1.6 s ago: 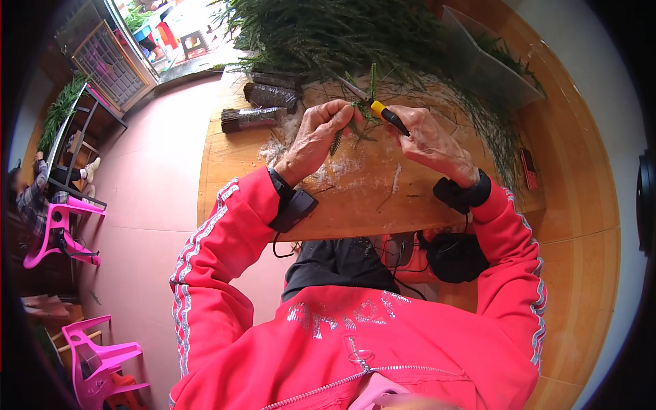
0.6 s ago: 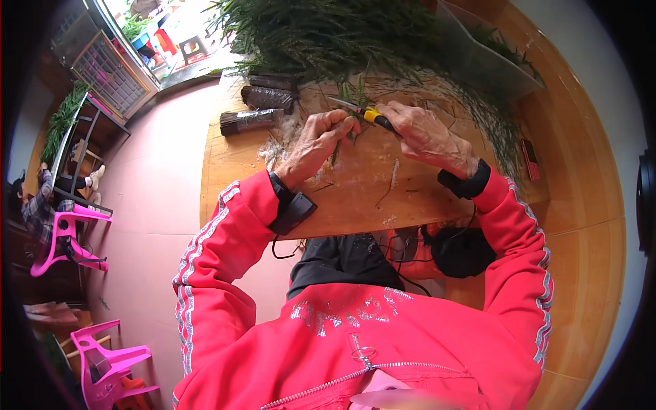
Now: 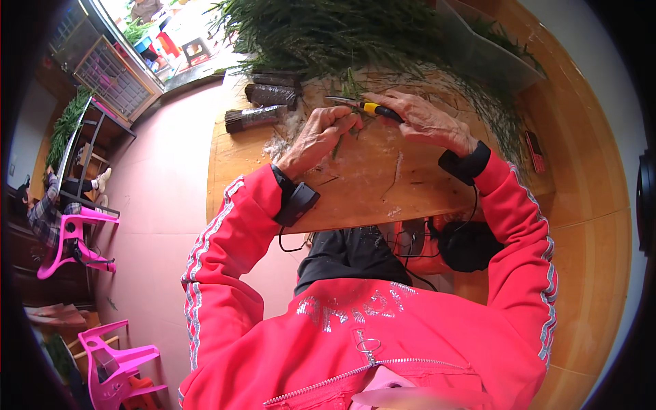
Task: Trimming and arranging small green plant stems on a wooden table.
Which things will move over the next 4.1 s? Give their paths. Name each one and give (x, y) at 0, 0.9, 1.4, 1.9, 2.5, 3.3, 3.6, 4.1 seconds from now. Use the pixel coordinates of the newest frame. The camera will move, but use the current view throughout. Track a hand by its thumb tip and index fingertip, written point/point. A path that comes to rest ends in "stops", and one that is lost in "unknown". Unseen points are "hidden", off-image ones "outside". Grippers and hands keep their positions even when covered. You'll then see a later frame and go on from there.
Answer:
yellow and black pliers: (369, 108) (381, 101) (391, 98) (409, 105) (416, 104) (390, 114) (390, 112) (388, 109)
green plant sprig: (356, 107) (349, 107) (337, 88) stops
left hand: (357, 119)/(355, 132) (350, 112)/(352, 124) (334, 94)/(343, 104) (335, 96)/(343, 107) (327, 90)/(341, 101) (337, 95)/(351, 108) (335, 94)/(349, 106) (330, 92)/(348, 106)
right hand: (387, 120)/(368, 99) (394, 114)/(385, 101) (403, 112)/(398, 93) (411, 117)/(407, 96) (417, 118)/(414, 100) (395, 132)/(387, 112) stops

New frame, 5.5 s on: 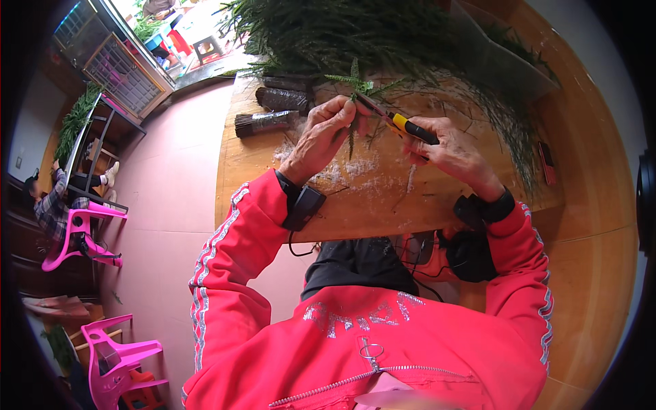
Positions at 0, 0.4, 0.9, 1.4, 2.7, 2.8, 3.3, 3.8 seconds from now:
yellow and black pliers: (397, 121) (396, 118) (392, 119) (389, 124) (437, 106) (426, 114) (405, 118) (401, 118)
left hand: (349, 101)/(366, 112) (351, 103)/(365, 115) (351, 105)/(361, 118) (354, 108)/(362, 122) (332, 90)/(347, 103) (337, 95)/(351, 105) (354, 105)/(369, 115) (360, 108)/(368, 124)
right hand: (410, 146)/(413, 150) (406, 139)/(406, 145) (400, 137)/(401, 137) (399, 137)/(400, 139) (443, 122)/(442, 103) (429, 128)/(423, 107) (411, 139)/(406, 118) (410, 140)/(404, 121)

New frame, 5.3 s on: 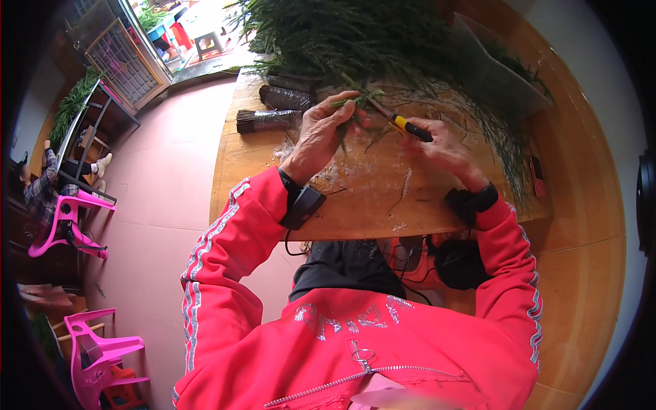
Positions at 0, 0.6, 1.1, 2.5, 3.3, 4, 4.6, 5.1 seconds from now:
yellow and black pliers: (399, 122) (448, 118) (456, 120) stops
green plant sprig: (361, 99) (357, 101) (353, 99) (354, 95) (357, 110) (362, 98) (464, 61) hidden
left hand: (349, 98)/(358, 102) (347, 99)/(355, 102) (341, 97)/(353, 99) (348, 99)/(340, 82) (345, 98)/(353, 101) (334, 94)/(339, 87) (336, 102)/(342, 100) (346, 102)/(353, 102)
right hand: (408, 145)/(401, 131) (449, 120)/(455, 104) (370, 101)/(366, 92) (366, 99)/(368, 97) (375, 100)/(368, 94) (376, 90)/(373, 82) (479, 69)/(480, 66) (536, 66)/(532, 66)

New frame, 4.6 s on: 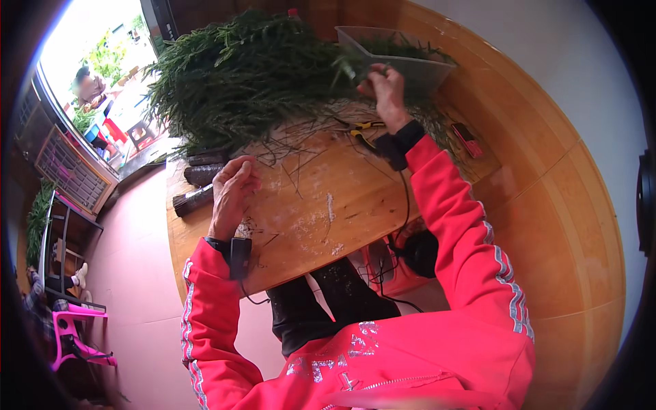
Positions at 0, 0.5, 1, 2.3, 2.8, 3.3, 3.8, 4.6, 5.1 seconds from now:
green plant sprig: hidden hidden hidden hidden hidden hidden (197, 211) (273, 144) (265, 141)
left hand: (247, 162)/(253, 158) (254, 159)/(262, 156) (256, 163)/(263, 161) outside outside/(70, 267) unknown
right hand: (367, 70)/(368, 67) (426, 37)/(423, 39) (285, 76)/(286, 72) (350, 146)/(353, 146) (342, 150)/(341, 149) (345, 165)/(342, 164) (337, 160)/(336, 158) (346, 167)/(345, 167) (367, 164)/(364, 162)

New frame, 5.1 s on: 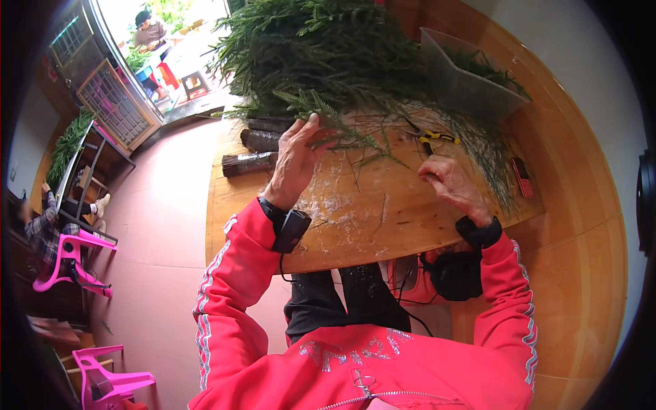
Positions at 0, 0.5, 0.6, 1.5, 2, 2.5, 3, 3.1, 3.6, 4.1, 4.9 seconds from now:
green plant sprig: (338, 126) (315, 119) (311, 114) (309, 112) (309, 108) (318, 119) (317, 127) (316, 125) (322, 128) stops
left hand: (314, 118)/(319, 115) (299, 119)/(300, 116) (294, 114)/(294, 111) (308, 117)/(312, 112) (305, 115)/(312, 108) (307, 122)/(313, 113) (297, 128)/(303, 117) (296, 127)/(301, 116) (305, 138)/(304, 124) (301, 131)/(305, 121) (299, 130)/(303, 123)
right hand: (428, 175)/(426, 173) (368, 138)/(369, 135) (364, 142)/(362, 140) (329, 119)/(316, 106) (334, 121)/(320, 106) (618, 275)/(603, 222) (619, 307)/(618, 287) unknown

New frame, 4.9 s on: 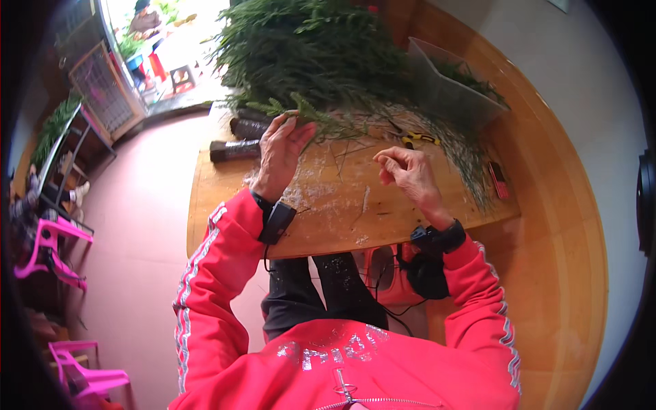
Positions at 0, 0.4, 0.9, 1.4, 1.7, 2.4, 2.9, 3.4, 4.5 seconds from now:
green plant sprig: (313, 119) (310, 126) (312, 112) (314, 117) (326, 128) (329, 138) stops
left hand: (287, 120)/(291, 114) (281, 124)/(281, 117) (286, 117)/(286, 112) (288, 112)/(287, 104) (307, 115)/(310, 108) (321, 126)/(327, 129) (318, 128)/(323, 131) stops
right hand: (380, 158)/(376, 157) (376, 128)/(370, 115) (376, 108)/(369, 101) (353, 104)/(347, 98) (350, 105)/(345, 99) (338, 126)/(333, 124) (341, 137)/(331, 128) (342, 145)/(330, 135) (337, 135)/(328, 119)

